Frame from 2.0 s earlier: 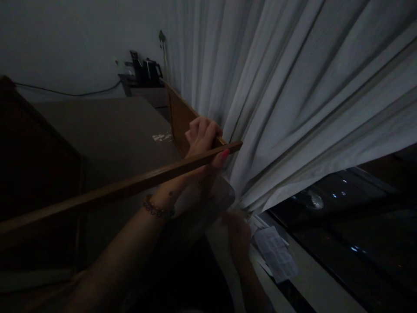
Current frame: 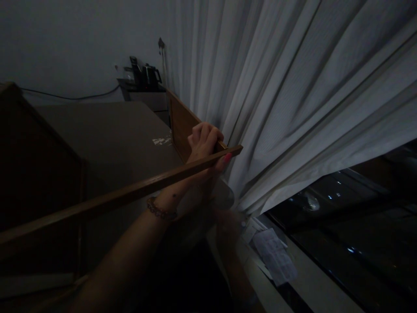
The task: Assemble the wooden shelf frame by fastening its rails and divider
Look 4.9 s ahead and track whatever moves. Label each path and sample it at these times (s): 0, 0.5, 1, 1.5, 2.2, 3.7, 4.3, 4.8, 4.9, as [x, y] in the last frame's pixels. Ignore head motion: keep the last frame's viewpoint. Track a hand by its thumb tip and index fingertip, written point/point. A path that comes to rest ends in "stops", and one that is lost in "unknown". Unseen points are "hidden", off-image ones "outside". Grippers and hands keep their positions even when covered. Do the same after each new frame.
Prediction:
right hand: [220, 215]/[212, 209] [217, 216]/[210, 221] [212, 219]/[204, 219] [214, 218]/[206, 217] [215, 219]/[205, 212] [217, 218]/[216, 216] [215, 217]/[209, 218] [210, 224]/[209, 207] [211, 223]/[207, 209]

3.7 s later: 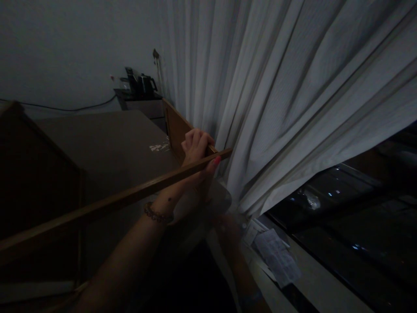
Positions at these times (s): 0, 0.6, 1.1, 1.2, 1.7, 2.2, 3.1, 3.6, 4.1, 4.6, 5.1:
right hand: [214, 220]/[213, 218] [212, 219]/[206, 220] [208, 226]/[206, 209] [209, 226]/[204, 211] [213, 220]/[207, 212] [212, 220]/[213, 221] [212, 221]/[207, 222] [213, 225]/[208, 211] [215, 215]/[211, 202] [212, 215]/[215, 219] [215, 213]/[213, 205]

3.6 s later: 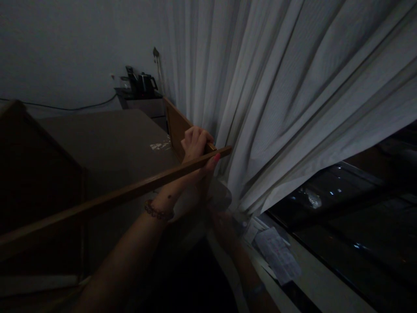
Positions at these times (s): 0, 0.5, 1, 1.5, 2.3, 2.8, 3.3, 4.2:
right hand: [213, 223]/[208, 208] [215, 213]/[211, 200] [212, 213]/[215, 217] [215, 211]/[213, 203] [211, 222]/[208, 211] [214, 211]/[213, 204] [212, 212]/[215, 219] [213, 211]/[211, 207]

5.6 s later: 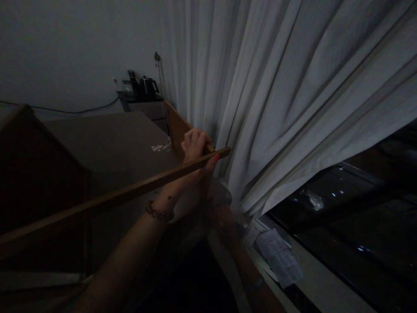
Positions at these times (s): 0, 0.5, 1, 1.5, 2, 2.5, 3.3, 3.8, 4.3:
right hand: [212, 215]/[206, 211] [213, 214]/[214, 212] [214, 211]/[212, 222] [213, 214]/[212, 212] [210, 217]/[208, 209] [212, 214]/[209, 216] [212, 212]/[210, 214] [212, 214]/[212, 215] [209, 215]/[208, 212]

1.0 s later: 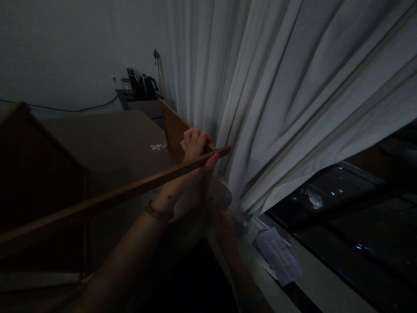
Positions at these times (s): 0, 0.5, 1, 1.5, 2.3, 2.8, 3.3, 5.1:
wooden shelf panel: [179, 138] [178, 139] [178, 139] [179, 138] [179, 138] [179, 138] hidden [185, 151]
right hand: [214, 210]/[212, 221] [213, 213]/[212, 211] [210, 216]/[207, 208] [211, 213]/[209, 215] [212, 211]/[210, 213] [212, 213]/[212, 214] [209, 214]/[208, 211] unknown

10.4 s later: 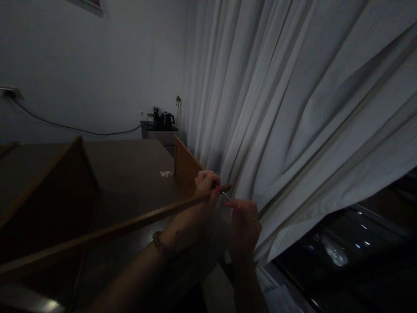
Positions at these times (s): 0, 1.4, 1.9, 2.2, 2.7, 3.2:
right hand: [237, 208]/[226, 208] [238, 205]/[238, 199] [238, 204]/[242, 201] [234, 206]/[239, 220] [238, 204]/[225, 223] [235, 210]/[234, 204]

